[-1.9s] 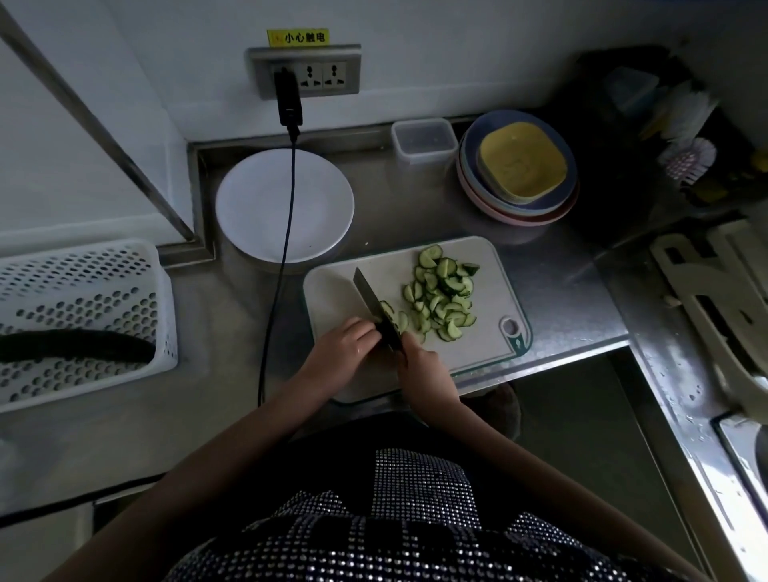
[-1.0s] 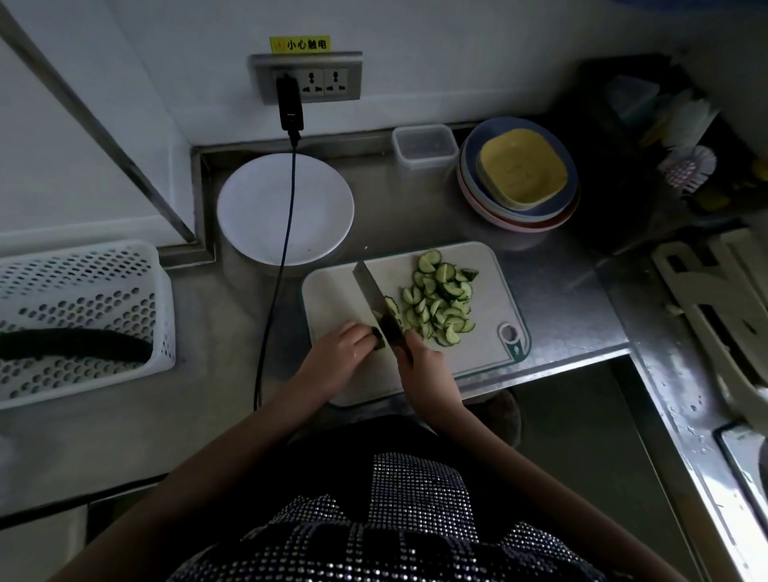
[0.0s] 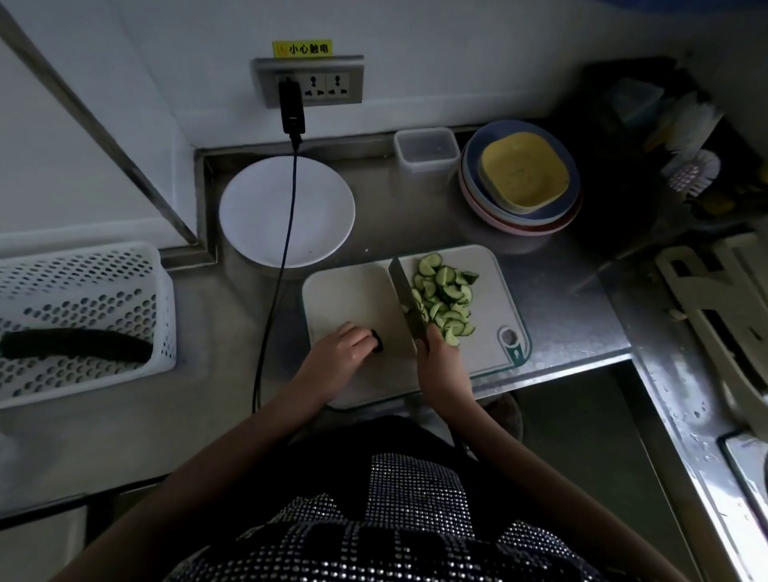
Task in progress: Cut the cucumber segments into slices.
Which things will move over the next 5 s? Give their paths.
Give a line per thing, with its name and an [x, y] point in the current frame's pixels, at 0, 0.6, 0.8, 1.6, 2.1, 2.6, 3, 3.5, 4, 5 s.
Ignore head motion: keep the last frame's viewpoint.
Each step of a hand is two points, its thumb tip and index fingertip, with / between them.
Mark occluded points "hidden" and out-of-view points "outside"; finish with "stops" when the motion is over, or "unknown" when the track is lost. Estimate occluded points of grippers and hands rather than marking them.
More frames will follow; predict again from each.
kitchen knife: [409, 308] [378, 317] [376, 318] [411, 309] [374, 322] [374, 322] [392, 317] [426, 309] [439, 309] [444, 328]
left hand: [371, 345]/[374, 346] [368, 346]/[370, 343] [365, 349]/[370, 344] [367, 347]/[369, 346] [363, 350]/[368, 344] [362, 348]/[369, 343] [366, 346]/[368, 344] [393, 286]/[380, 256] [404, 295]/[400, 265] [450, 317]/[454, 291]
right hand: [420, 345]/[420, 347] [394, 351]/[399, 356] [393, 353]/[397, 357] [423, 350]/[421, 348] [391, 356]/[396, 358] [393, 362]/[394, 356] [413, 359]/[409, 352] [432, 341]/[436, 349] [441, 343]/[444, 352] [459, 363]/[462, 345]

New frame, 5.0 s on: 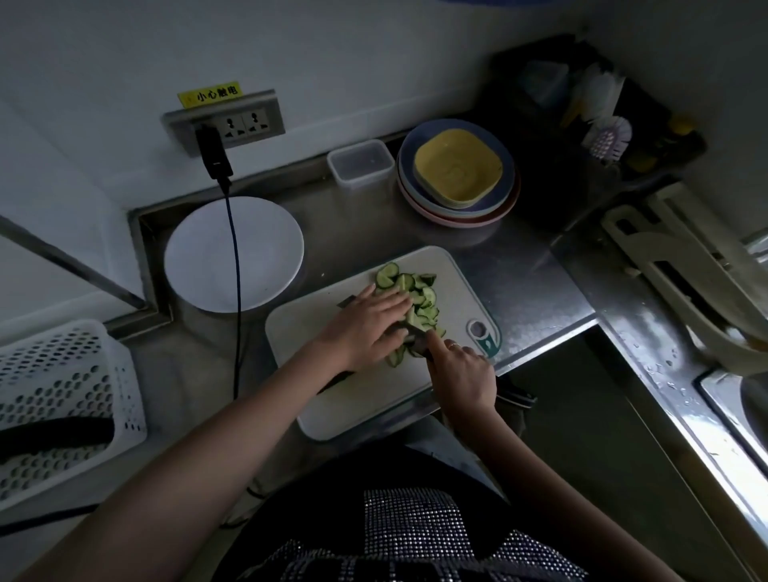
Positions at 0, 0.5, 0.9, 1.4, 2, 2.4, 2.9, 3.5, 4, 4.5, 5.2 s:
kitchen knife: [412, 336] [416, 340] [410, 340] [400, 339] [377, 341] [347, 357] [346, 359] [350, 360] [382, 337] [415, 315] [415, 351]
left hand: [410, 326]/[412, 298] [417, 335]/[420, 317] [391, 327]/[381, 325] [339, 308]/[343, 310] [339, 384]/[338, 361] [334, 386]/[339, 369] [334, 382]/[343, 360] [333, 383]/[338, 365] [365, 373]/[374, 324] [389, 368]/[390, 337] [415, 335]/[407, 325]
right hand: [433, 368]/[431, 349] [440, 374]/[435, 349] [442, 383]/[439, 352] [431, 360]/[430, 347] [395, 368]/[409, 369] [366, 381]/[374, 379] [367, 381]/[375, 379] [381, 387]/[377, 382] [399, 365]/[406, 371] [430, 345]/[432, 353] [439, 375]/[423, 348]

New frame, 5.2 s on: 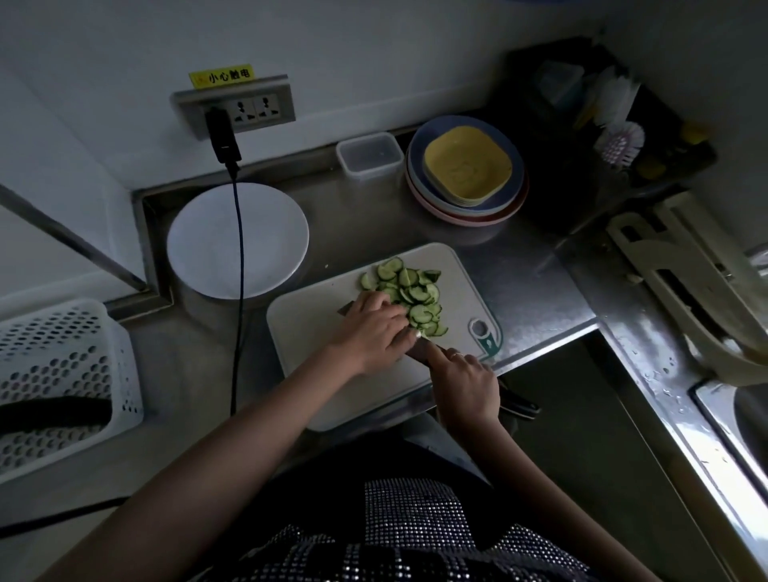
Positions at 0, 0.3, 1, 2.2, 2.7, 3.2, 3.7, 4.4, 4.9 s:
kitchen knife: [416, 347] [389, 331] [347, 355] [348, 356] [349, 358] [345, 353] stops
left hand: [419, 330]/[409, 320] [334, 332]/[332, 323] [335, 378]/[347, 353] [334, 374]/[338, 355] [333, 374]/[338, 358] [332, 371]/[335, 356] [330, 373]/[333, 361] stops
right hand: [440, 372]/[425, 344] [414, 368]/[415, 357] [368, 385]/[372, 375] [368, 386]/[376, 382] [379, 389]/[378, 381] [367, 382]/[376, 378] [378, 389]/[375, 383] [364, 381]/[374, 382] [364, 385]/[372, 384]

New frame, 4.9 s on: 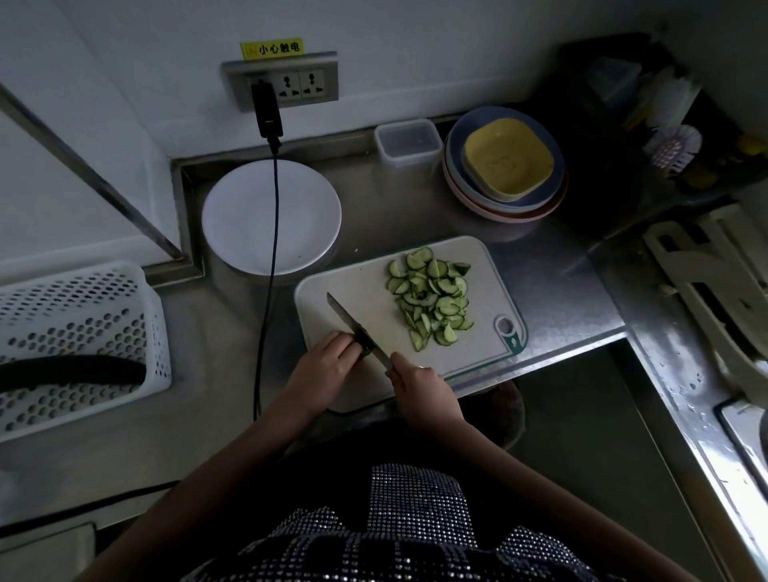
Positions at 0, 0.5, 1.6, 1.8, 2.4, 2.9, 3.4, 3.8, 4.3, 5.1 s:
kitchen knife: [368, 341] [393, 325] [369, 344] [388, 328] [368, 343] [373, 341] [409, 319] [438, 320] [460, 311] [452, 322]
left hand: [351, 356]/[356, 348] [359, 351]/[358, 351] [353, 355]/[356, 346] [357, 353]/[357, 352] [354, 357]/[355, 348] [354, 357]/[355, 347] [406, 339]/[407, 315] [447, 312]/[423, 316] [451, 269]/[438, 283] [406, 265]/[401, 260]
right hand: [388, 371]/[395, 371] [416, 364]/[414, 360] [393, 374]/[397, 374] [407, 360]/[410, 360] [390, 371]/[398, 372] [404, 370]/[403, 365] [434, 346]/[433, 340] [466, 343]/[455, 330] [494, 331]/[480, 315] [498, 348]/[485, 334]

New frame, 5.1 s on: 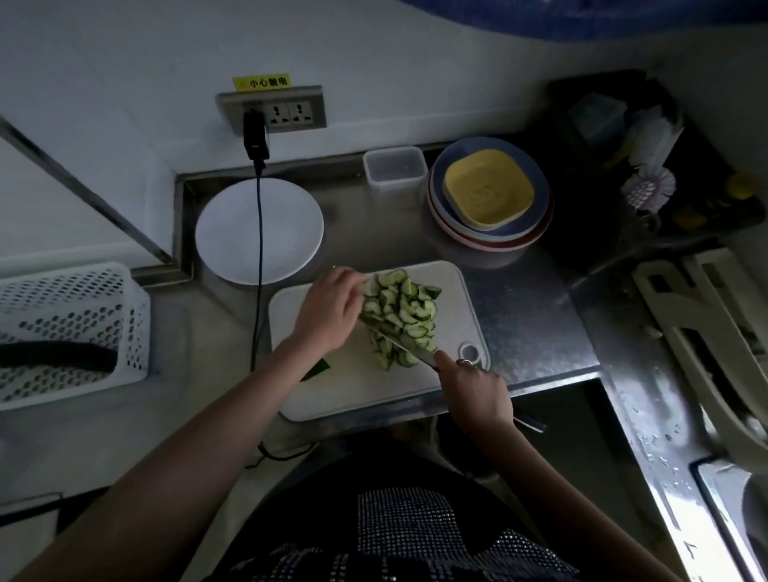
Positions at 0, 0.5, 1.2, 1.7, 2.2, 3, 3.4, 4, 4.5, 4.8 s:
kitchen knife: [408, 344] [373, 330] [330, 345] [331, 348] [328, 346] [327, 350] [358, 336] [325, 348] [325, 355] [329, 354]
short cucumber segment: [314, 368] [310, 366] [318, 346] [317, 345] [314, 348] [317, 348] [319, 353] [314, 347] stops
left hand: [362, 286]/[364, 281] [311, 382]/[310, 358] [309, 361]/[319, 351] [308, 357]/[320, 350] [309, 358]/[321, 348] [308, 360]/[319, 353] stops
right hand: [449, 375]/[438, 360] [392, 361]/[400, 364] [344, 373]/[354, 372] [351, 381]/[352, 375] [343, 378]/[351, 379] [343, 382]/[349, 377] [375, 380]/[368, 370] [340, 379]/[349, 377] [347, 388]/[348, 376] [357, 392]/[352, 373]

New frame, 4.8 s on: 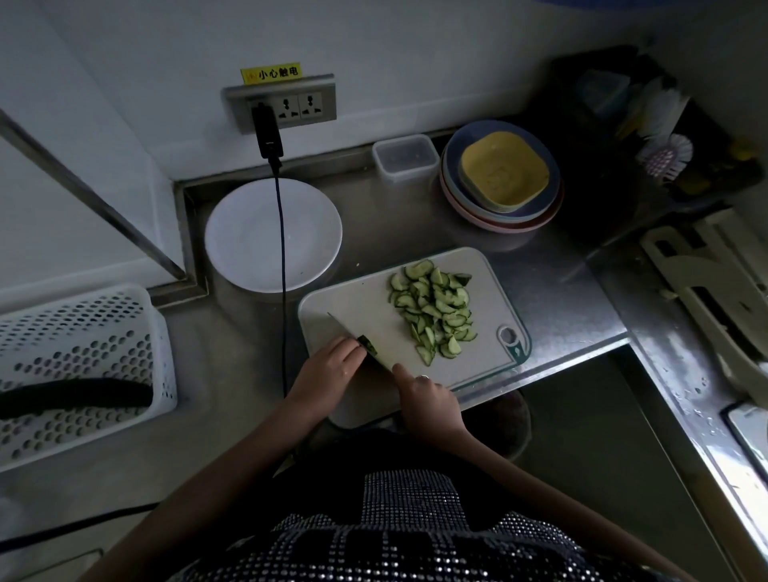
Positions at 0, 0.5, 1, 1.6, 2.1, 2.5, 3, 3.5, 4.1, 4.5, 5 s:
left hand: [354, 361]/[359, 354] [355, 365]/[361, 356] [353, 364]/[359, 357] [355, 363]/[364, 353] [352, 363]/[356, 360] [347, 367]/[355, 359] [350, 367]/[355, 358] [349, 367]/[352, 362] stops
right hand: [409, 389]/[398, 371] [393, 385]/[397, 375] [399, 390]/[395, 376] [398, 377]/[406, 373] [400, 389]/[394, 374] [406, 395]/[397, 372] [395, 392]/[395, 375] [408, 396]/[397, 376] [406, 398]/[398, 374] [402, 399]/[396, 377] [406, 392]/[397, 373]

